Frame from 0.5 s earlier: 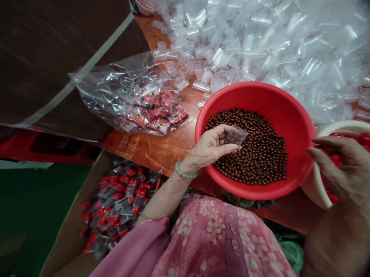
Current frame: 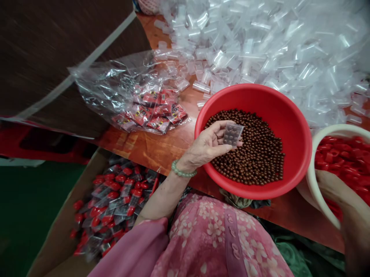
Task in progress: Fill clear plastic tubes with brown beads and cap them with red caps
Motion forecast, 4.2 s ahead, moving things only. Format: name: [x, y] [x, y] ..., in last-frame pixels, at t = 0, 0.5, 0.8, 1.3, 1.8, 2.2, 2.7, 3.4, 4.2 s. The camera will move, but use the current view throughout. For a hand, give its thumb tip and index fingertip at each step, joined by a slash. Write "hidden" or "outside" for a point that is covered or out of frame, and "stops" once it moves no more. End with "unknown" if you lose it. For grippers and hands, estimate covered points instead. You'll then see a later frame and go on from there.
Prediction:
red plastic cap: hidden hidden [264, 131] [252, 134] [250, 137] [244, 142] [249, 142] [239, 128] [236, 132]
left hand: [237, 149]/[236, 126] [239, 147]/[238, 128] [240, 146]/[235, 134] [244, 147]/[234, 135] [240, 142]/[231, 132] [238, 141]/[233, 132] [239, 142]/[235, 135] [241, 147]/[248, 134] [239, 145]/[241, 142]

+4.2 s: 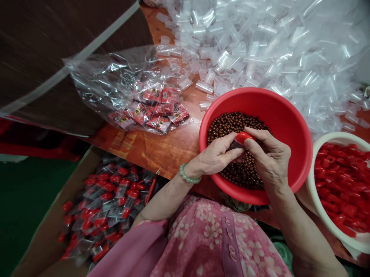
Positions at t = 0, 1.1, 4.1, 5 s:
clear plastic tube: [205, 105] [205, 105] hidden [237, 150]
right hand: [245, 140]/[243, 130] [227, 153]/[237, 130] [242, 189]/[243, 178] [242, 149]/[237, 152]

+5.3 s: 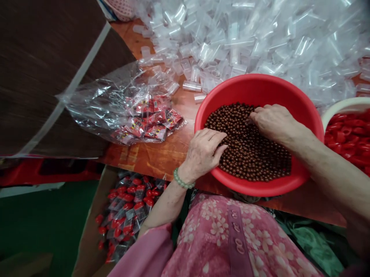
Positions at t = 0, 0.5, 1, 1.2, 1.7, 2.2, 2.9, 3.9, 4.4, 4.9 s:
clear plastic tube: [252, 119] [217, 137] [233, 139] [234, 141] [237, 143] [239, 148] [243, 148] [234, 143] [237, 146] [234, 146]
left hand: [226, 145]/[226, 136] [207, 144]/[219, 118] [225, 145]/[228, 126] [233, 150]/[231, 130] [244, 148]/[243, 140] [242, 152]/[243, 147] [245, 153]/[244, 151] [242, 159]/[239, 140] [242, 155]/[242, 148] [248, 157]/[242, 149]
right hand: [254, 119]/[252, 123] [223, 142]/[216, 146] [230, 150]/[225, 146] [231, 151]/[225, 146] [243, 151]/[244, 137] [242, 156]/[248, 151] [240, 158]/[255, 151] unknown

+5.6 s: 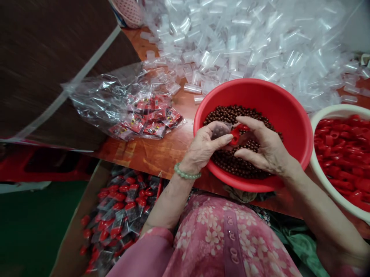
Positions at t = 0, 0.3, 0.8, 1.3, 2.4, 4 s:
clear plastic tube: [220, 132] [220, 129] [226, 134] [229, 140] [229, 139] [227, 142]
red plastic cap: [237, 135] [233, 133] [248, 123] [236, 129] [235, 130] [230, 130]
left hand: [238, 138]/[229, 132] [235, 136]/[229, 129] [238, 139]/[234, 133] [238, 146]/[236, 143] [243, 143]/[234, 145] [228, 114]/[237, 128]
right hand: [232, 154]/[232, 120] [234, 141]/[226, 125] [244, 128]/[242, 118] [235, 134]/[230, 121] [225, 154]/[227, 118] [222, 147]/[229, 121]

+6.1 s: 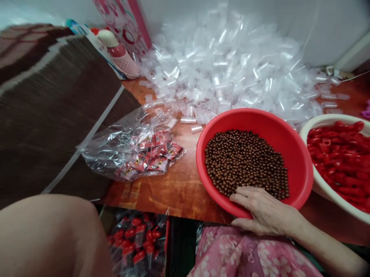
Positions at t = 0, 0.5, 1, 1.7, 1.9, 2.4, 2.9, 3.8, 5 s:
clear plastic tube: [188, 120] [188, 120] [190, 120] [195, 124] [197, 126] [226, 157] [224, 152] [222, 144] [240, 169]
clear plastic tube: hidden hidden hidden hidden hidden [243, 157] [254, 146] [241, 166] [265, 153]
right hand: [233, 221]/[231, 205] [233, 223]/[231, 207] [231, 225]/[232, 208] [237, 209]/[237, 200] [245, 171]/[240, 162] [238, 156]/[237, 157] [254, 145]/[254, 149] [237, 171]/[231, 169] [253, 153]/[248, 148]

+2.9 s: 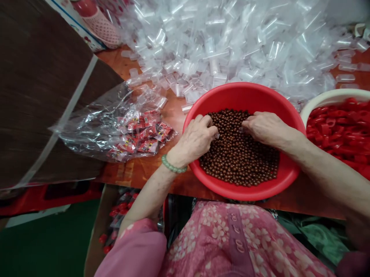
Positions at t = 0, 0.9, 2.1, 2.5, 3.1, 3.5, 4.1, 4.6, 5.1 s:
clear plastic tube: [215, 135] [213, 127] [233, 153] [241, 142] [237, 129] [233, 129] [217, 144] [221, 146] [223, 145]
clear plastic tube: [245, 129] [224, 149] [248, 136] [249, 127] [250, 122] [245, 126] [238, 131] stops
left hand: [213, 134]/[213, 136] [209, 128]/[214, 121] [226, 157]/[236, 162] [245, 159]/[245, 148] [239, 142]/[241, 130] [238, 143]/[238, 127] [229, 154]/[224, 142] [229, 154]/[228, 140] [233, 153]/[232, 141]
right hand: [248, 127]/[248, 131] [224, 154]/[219, 152] [241, 136]/[237, 130] [243, 134]/[238, 123] [246, 122]/[247, 118] [244, 128]/[247, 124] [240, 149]/[238, 151] [247, 141]/[242, 136] [237, 140]/[234, 137]

